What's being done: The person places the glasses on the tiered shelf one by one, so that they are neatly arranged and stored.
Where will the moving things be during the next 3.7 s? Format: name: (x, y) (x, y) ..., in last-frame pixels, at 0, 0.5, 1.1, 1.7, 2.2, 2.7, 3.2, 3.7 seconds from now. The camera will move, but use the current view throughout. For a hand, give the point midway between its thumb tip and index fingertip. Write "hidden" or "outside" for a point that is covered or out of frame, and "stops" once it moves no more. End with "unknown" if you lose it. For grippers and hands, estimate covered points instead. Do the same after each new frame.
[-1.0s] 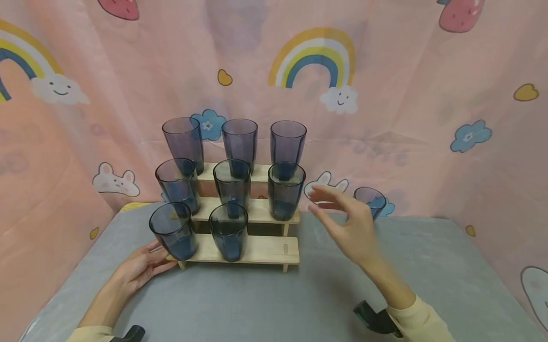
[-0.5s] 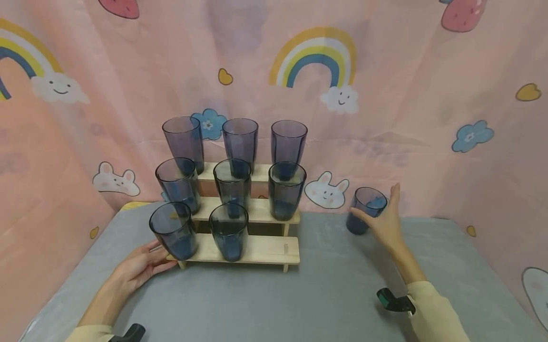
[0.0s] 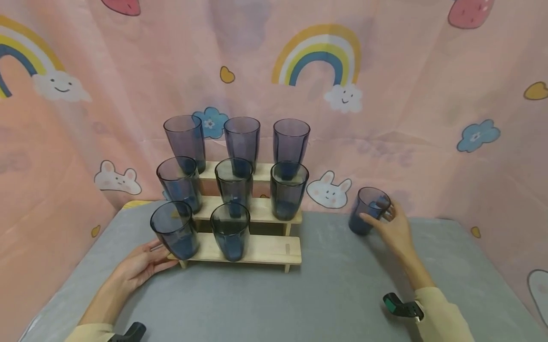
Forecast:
translucent blue-purple glass: (369, 210) (370, 212) (375, 206) (355, 210) (326, 219) (303, 231) (294, 236) hidden
right hand: (383, 203) (383, 205) (388, 202) (371, 209) (343, 219) (320, 229) (308, 234) unknown

